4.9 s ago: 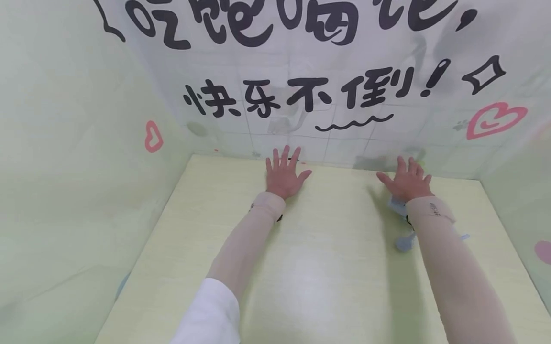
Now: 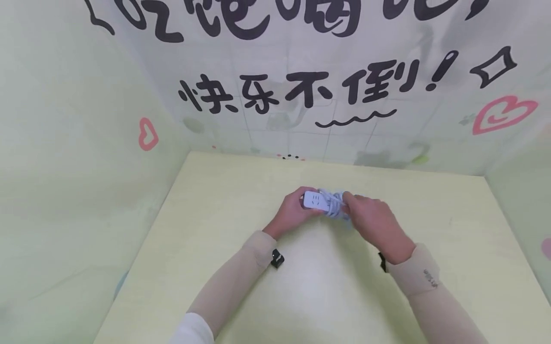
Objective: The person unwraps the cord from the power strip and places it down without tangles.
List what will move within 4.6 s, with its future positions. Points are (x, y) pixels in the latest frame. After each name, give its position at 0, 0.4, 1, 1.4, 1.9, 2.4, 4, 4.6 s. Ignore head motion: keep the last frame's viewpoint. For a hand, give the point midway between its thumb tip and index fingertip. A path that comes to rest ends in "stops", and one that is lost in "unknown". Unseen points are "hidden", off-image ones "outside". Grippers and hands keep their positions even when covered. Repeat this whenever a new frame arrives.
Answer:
white power strip with cord: (334, 205) (343, 215) (333, 190) (324, 182) (326, 187) (304, 170) (307, 180) (309, 184)
left hand: (313, 202) (315, 209) (303, 189) (296, 185) (297, 188) (277, 176) (279, 182) (282, 185)
right hand: (338, 207) (351, 181) (361, 222) (358, 249) (376, 175) (401, 172) (407, 172) (349, 171)

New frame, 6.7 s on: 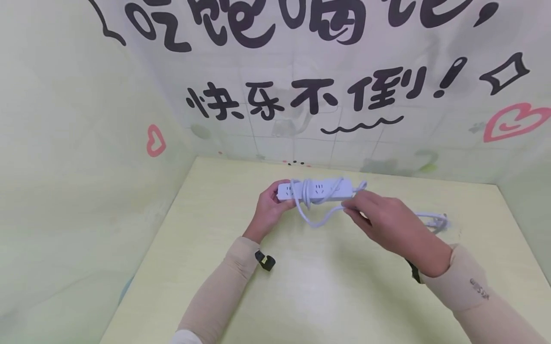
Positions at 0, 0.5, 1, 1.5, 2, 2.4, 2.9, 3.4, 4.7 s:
right hand: (338, 211) (356, 141) (374, 146) (373, 193) (369, 214) (359, 209) (318, 209) (312, 232) (355, 191)

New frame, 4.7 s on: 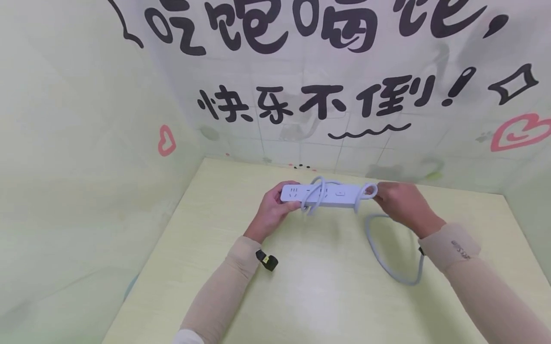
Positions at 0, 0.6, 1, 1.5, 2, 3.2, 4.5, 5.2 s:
white power strip with cord: (321, 195) (316, 187) (318, 189) (328, 202) (313, 185) (311, 179) (314, 183) (321, 197)
left hand: (293, 194) (289, 190) (289, 193) (300, 200) (287, 188) (286, 185) (288, 187) (293, 194)
right hand: (361, 195) (341, 256) (335, 237) (377, 139) (390, 167) (375, 205) (329, 218) (376, 157)

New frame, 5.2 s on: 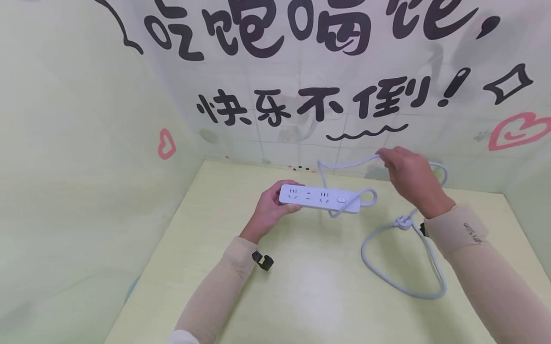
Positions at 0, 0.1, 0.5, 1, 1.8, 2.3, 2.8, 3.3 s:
white power strip with cord: (319, 198) (317, 195) (314, 186) (297, 180) (268, 187) (266, 197) stops
left hand: (292, 196) (289, 193) (287, 186) (273, 184) (246, 192) (246, 199) (249, 204) (248, 205)
right hand: (373, 158) (373, 167) (356, 220) (366, 223) (404, 199) (392, 219) (387, 239) (384, 233)

